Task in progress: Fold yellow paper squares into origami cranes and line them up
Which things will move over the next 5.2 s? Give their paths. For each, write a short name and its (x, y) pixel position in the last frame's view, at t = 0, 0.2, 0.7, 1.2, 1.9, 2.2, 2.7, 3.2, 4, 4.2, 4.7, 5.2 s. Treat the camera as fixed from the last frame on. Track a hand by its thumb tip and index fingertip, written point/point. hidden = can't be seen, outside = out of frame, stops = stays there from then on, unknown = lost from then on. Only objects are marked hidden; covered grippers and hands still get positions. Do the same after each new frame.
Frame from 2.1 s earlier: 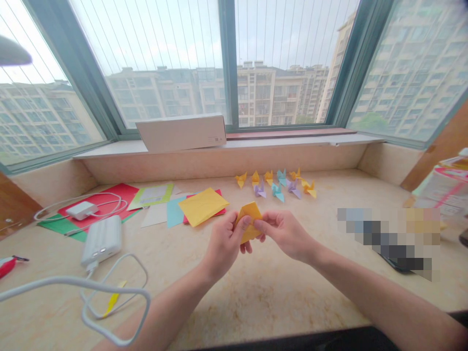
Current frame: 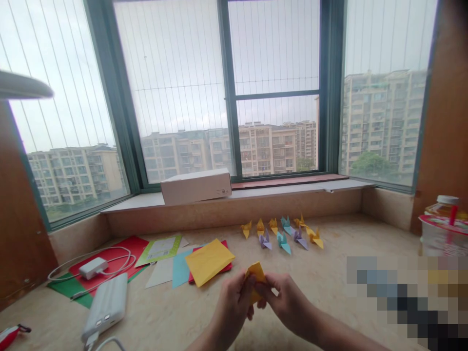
partly folded yellow origami paper: (255, 280) (255, 280) (260, 277) (260, 278) (257, 273) (253, 278) (257, 283) (259, 273) (257, 272) (258, 271) (259, 273) (267, 278)
left hand: (258, 275)/(260, 290) (257, 273)/(260, 291) (258, 274)/(257, 292) (258, 273)/(260, 293) (249, 267)/(254, 285) (247, 262)/(256, 286) (258, 271)/(262, 277) (255, 271)/(250, 256) (254, 266)/(252, 255) (260, 273)/(254, 254) (263, 281)/(254, 255) (264, 283)/(263, 263)
right hand: (253, 286)/(254, 300) (253, 284)/(256, 299) (254, 283)/(253, 292) (256, 278)/(254, 295) (264, 276)/(261, 254) (263, 283)/(255, 266) (265, 283)/(253, 269) (272, 269)/(265, 263) (271, 281)/(264, 284) (270, 278)/(270, 282) (269, 275)/(269, 268) (273, 267)/(273, 263)

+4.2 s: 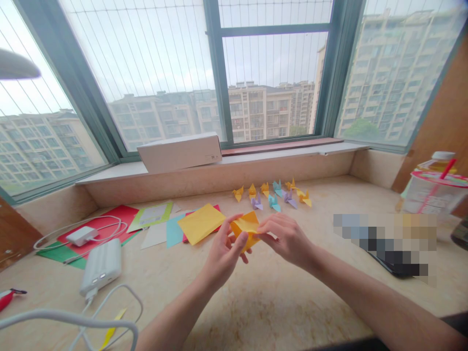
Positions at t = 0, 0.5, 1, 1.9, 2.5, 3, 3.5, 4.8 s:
partly folded yellow origami paper: (246, 230) (247, 232) (255, 235) (254, 242) (259, 245) (260, 247) (259, 250) (256, 242)
left hand: (248, 232)/(243, 215) (251, 238)/(243, 216) (253, 240)/(252, 223) (236, 226)/(247, 218) (252, 236)/(260, 233) (257, 240)/(260, 239) (256, 240)/(255, 242) (241, 227)/(249, 234)
right hand: (258, 236)/(258, 238) (258, 233)/(257, 227) (261, 226)/(262, 222) (257, 228)/(257, 224) (258, 229)/(257, 217) (255, 228)/(254, 227) (255, 229)/(252, 225) (252, 243)/(250, 217)

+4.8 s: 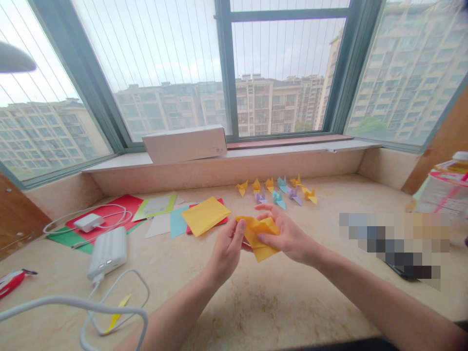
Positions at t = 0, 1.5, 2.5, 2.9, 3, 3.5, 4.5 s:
partly folded yellow origami paper: (260, 236) (261, 243) (263, 224) (264, 218) (264, 218) (266, 217) (266, 215)
left hand: (246, 220)/(253, 228) (250, 235)/(255, 231) (247, 220)/(249, 219) (243, 216)/(249, 228) (243, 216)/(248, 231) (248, 226)/(247, 212) (245, 222)/(245, 216)
right hand: (257, 238)/(255, 212) (264, 241)/(254, 237) (267, 217)/(262, 215) (269, 211)/(265, 206) (269, 212)/(264, 208) (271, 209)/(266, 206) (273, 209)/(268, 205)

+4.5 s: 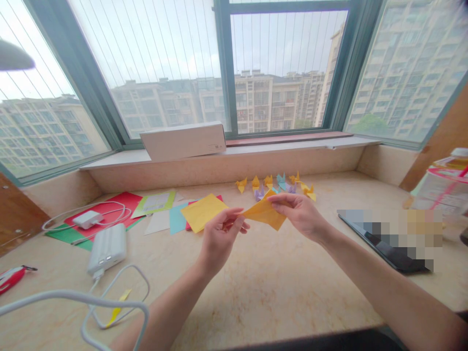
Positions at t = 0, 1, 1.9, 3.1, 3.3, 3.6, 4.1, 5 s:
partly folded yellow origami paper: (265, 212) (265, 215) (267, 204) (246, 225) (247, 226) (246, 222) (248, 219) (251, 213)
left hand: (243, 218)/(243, 212) (251, 220)/(253, 239) (245, 213)/(257, 223) (248, 219)/(253, 223) (250, 219)/(255, 221) (248, 216)/(248, 209) (248, 218)/(240, 204) (249, 219)/(255, 208)
right hand: (271, 206)/(267, 201) (268, 210)/(266, 194) (275, 209)/(273, 206) (263, 246)/(254, 237) (262, 243)/(252, 233) (270, 232)/(254, 231) (267, 229)/(252, 228) (269, 226)/(259, 224)

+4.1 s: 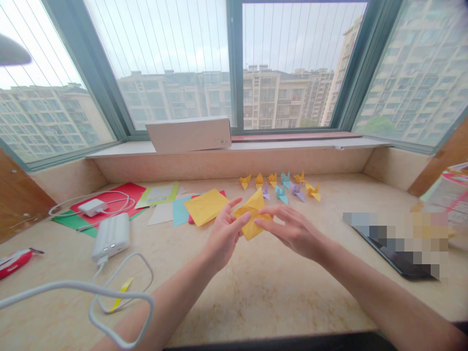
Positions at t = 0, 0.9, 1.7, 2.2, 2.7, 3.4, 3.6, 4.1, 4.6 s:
partly folded yellow origami paper: (252, 214) (256, 209) (261, 211) (262, 209) (262, 209) (263, 207) (258, 201) (260, 200) (264, 202)
left hand: (252, 214)/(244, 199) (254, 215)/(260, 205) (267, 231)/(274, 225) (266, 224)/(273, 229) (262, 224)/(264, 229) (253, 211)/(250, 218) (249, 209)/(245, 218) (254, 214)/(251, 221) (260, 218)/(265, 225)
right hand: (271, 226)/(256, 224) (274, 223)/(264, 221) (268, 217)/(269, 217) (271, 212)/(273, 201) (269, 211)/(270, 198) (272, 210)/(274, 198) (270, 213)/(271, 203) (272, 211)/(271, 204) (274, 206)/(277, 205)

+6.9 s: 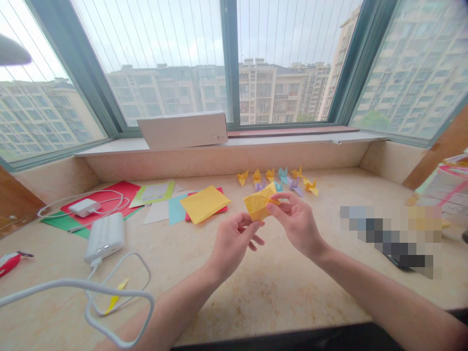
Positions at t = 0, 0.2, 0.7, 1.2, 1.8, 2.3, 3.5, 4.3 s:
partly folded yellow origami paper: (260, 202) (261, 202) (257, 202) (262, 201) (259, 199) (272, 224) (275, 220) (272, 218)
left hand: (264, 221)/(262, 222) (266, 222)/(262, 224) (263, 220)/(264, 231) (263, 221)/(264, 231) (253, 211)/(253, 217) (263, 228)/(260, 241) (263, 222)/(267, 228) (258, 216)/(259, 232)
right hand: (268, 205)/(272, 200) (268, 206)/(275, 192) (266, 209)/(259, 199) (272, 202)/(264, 204) (267, 204)/(258, 203) (270, 215)/(267, 202) (272, 228)/(262, 228) (269, 226)/(260, 214)

